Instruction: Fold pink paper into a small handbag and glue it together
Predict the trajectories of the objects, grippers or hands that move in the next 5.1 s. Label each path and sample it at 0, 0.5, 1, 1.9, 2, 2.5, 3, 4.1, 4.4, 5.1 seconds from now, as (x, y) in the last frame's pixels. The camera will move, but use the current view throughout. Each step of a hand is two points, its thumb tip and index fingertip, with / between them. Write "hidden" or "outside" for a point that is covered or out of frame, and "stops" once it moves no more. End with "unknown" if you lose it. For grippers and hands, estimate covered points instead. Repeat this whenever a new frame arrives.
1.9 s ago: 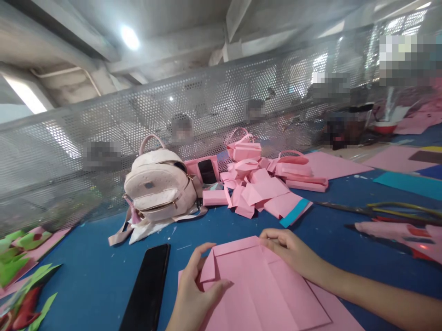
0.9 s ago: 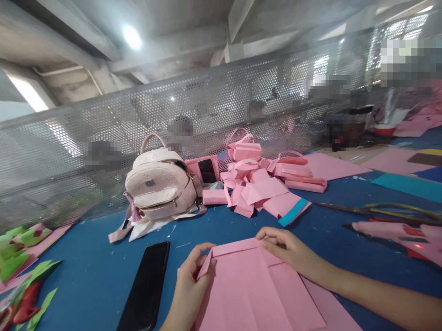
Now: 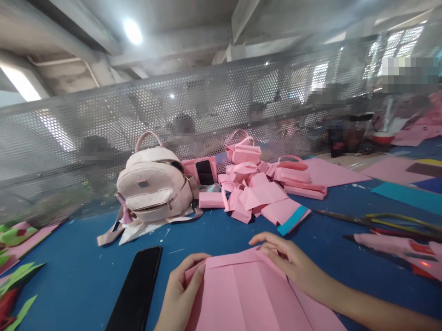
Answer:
creased pink paper sheet: (243, 296) (236, 280) (239, 284) (242, 313) (243, 314) (242, 323) (243, 324) (238, 311) (238, 306) (244, 330)
left hand: (208, 260)/(213, 258) (202, 257)/(208, 258) (206, 257)/(210, 257) (207, 280)/(210, 272) (206, 279)/(211, 273) (203, 282)/(212, 284) (209, 288)/(215, 285) (209, 284)/(213, 282) (219, 301)/(211, 283) (205, 287)/(206, 293)
right hand: (261, 246)/(251, 246) (258, 237)/(251, 240) (255, 250)/(250, 243) (257, 257)/(252, 259) (258, 257)/(252, 261) (261, 274)/(252, 270) (259, 268)/(259, 279) (257, 266)/(260, 275) (255, 281)/(260, 272) (259, 274)/(267, 281)

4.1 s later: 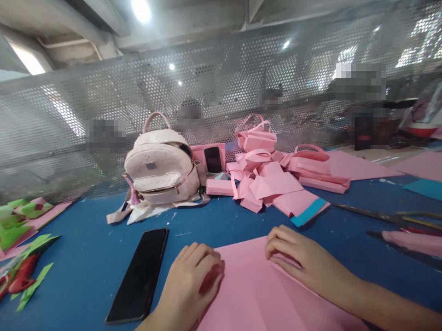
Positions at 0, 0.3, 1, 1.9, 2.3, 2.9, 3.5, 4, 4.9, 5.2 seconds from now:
creased pink paper sheet: (250, 298) (249, 293) (256, 317) outside outside outside (246, 323) (248, 306) (247, 296) (245, 296)
left hand: (219, 268)/(223, 267) (228, 286)/(221, 268) (214, 271)/(215, 277) (210, 278)/(209, 286) (213, 281)/(212, 290) (215, 274)/(203, 280) (213, 265)/(205, 272) (215, 265)/(207, 271) (213, 259)/(208, 264) (213, 259)/(208, 264)
right hand: (271, 255)/(274, 264) (268, 270)/(274, 261) (274, 263)/(283, 271) (279, 274)/(282, 280) (279, 277)/(284, 282) (275, 275)/(285, 276) (273, 272)/(287, 274) (276, 268)/(288, 271) (272, 263)/(282, 264) (271, 262)/(280, 262)

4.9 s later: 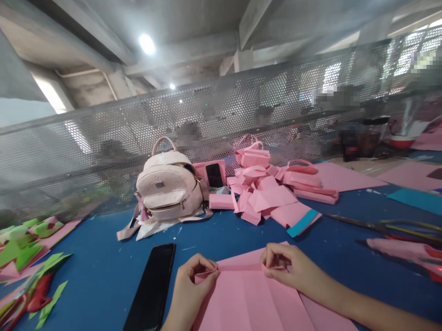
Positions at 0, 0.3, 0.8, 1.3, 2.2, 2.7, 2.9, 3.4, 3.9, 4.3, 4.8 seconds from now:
creased pink paper sheet: (247, 300) (245, 300) (246, 311) (247, 318) (245, 300) (248, 305) (251, 307) (255, 323) outside (263, 319) outside
left hand: (218, 269)/(213, 273) (218, 268)/(213, 273) (217, 271)/(213, 275) (216, 274)/(213, 277) (216, 266)/(212, 267) (213, 266)/(211, 264) (212, 266)/(212, 263) (224, 295)/(221, 266) outside/(229, 285) (259, 302)/(244, 269) outside/(251, 325)
right hand: (267, 270)/(275, 270) (266, 269)/(274, 269) (265, 272)/(274, 273) (266, 273)/(274, 274) (262, 259)/(263, 257) (266, 259)/(265, 258) (268, 254)/(268, 256) (274, 264)/(276, 270) outside/(267, 289) outside/(246, 268) outside/(246, 276)

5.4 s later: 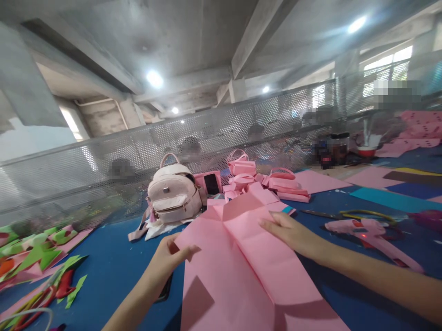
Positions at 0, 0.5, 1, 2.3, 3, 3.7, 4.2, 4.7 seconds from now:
creased pink paper sheet: (245, 262) (236, 260) (241, 271) (240, 255) (233, 251) (234, 252) (233, 248) (236, 248)
left hand: (199, 243)/(197, 247) (180, 229)/(179, 234) (181, 236)/(175, 247) (199, 231)/(202, 236) (206, 238)/(199, 249) (209, 242)/(203, 247) (209, 239)/(210, 237) (211, 243)/(210, 244)
right hand: (255, 218)/(255, 228) (270, 217)/(286, 231) (277, 235)/(271, 234) (253, 223)/(260, 230) (252, 228)/(256, 230) (252, 239)/(262, 246) (252, 234)/(261, 242) (255, 236)/(264, 244)

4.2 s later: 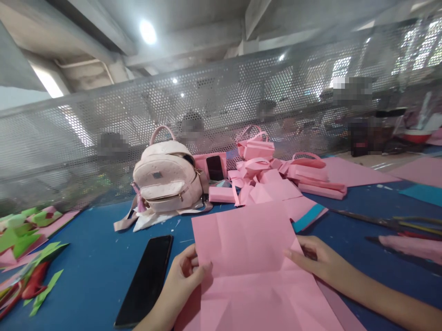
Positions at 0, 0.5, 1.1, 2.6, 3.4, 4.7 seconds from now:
creased pink paper sheet: (250, 274) (253, 273) outside outside (248, 319) outside
left hand: (213, 260)/(214, 250) (217, 265)/(214, 259) (208, 289)/(204, 287) (254, 329)/(248, 272) (221, 281)/(229, 281) (210, 316)/(219, 291)
right hand: (280, 255)/(292, 264) (284, 258)/(294, 265) (269, 245)/(258, 227) (272, 311)/(251, 269) (252, 273)/(253, 284) (306, 302)/(282, 280)

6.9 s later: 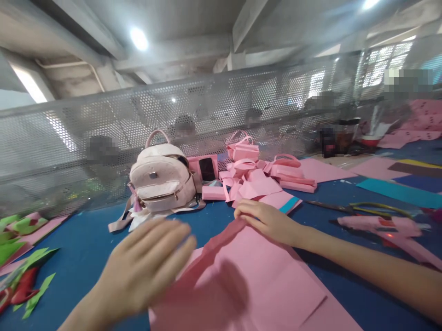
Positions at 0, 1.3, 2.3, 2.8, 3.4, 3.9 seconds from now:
creased pink paper sheet: (245, 280) (235, 289) (241, 287) (238, 270) (239, 267) (243, 270)
left hand: (181, 244)/(196, 235) (219, 251)/(222, 254) (222, 257)/(230, 240) (222, 258)/(232, 253) (229, 265)/(233, 243) (231, 270)/(231, 240)
right hand: (242, 215)/(238, 223) (232, 250)/(226, 249) (228, 256)/(226, 263) (232, 255)/(226, 264) (232, 257)/(227, 269) (229, 254)/(226, 266)

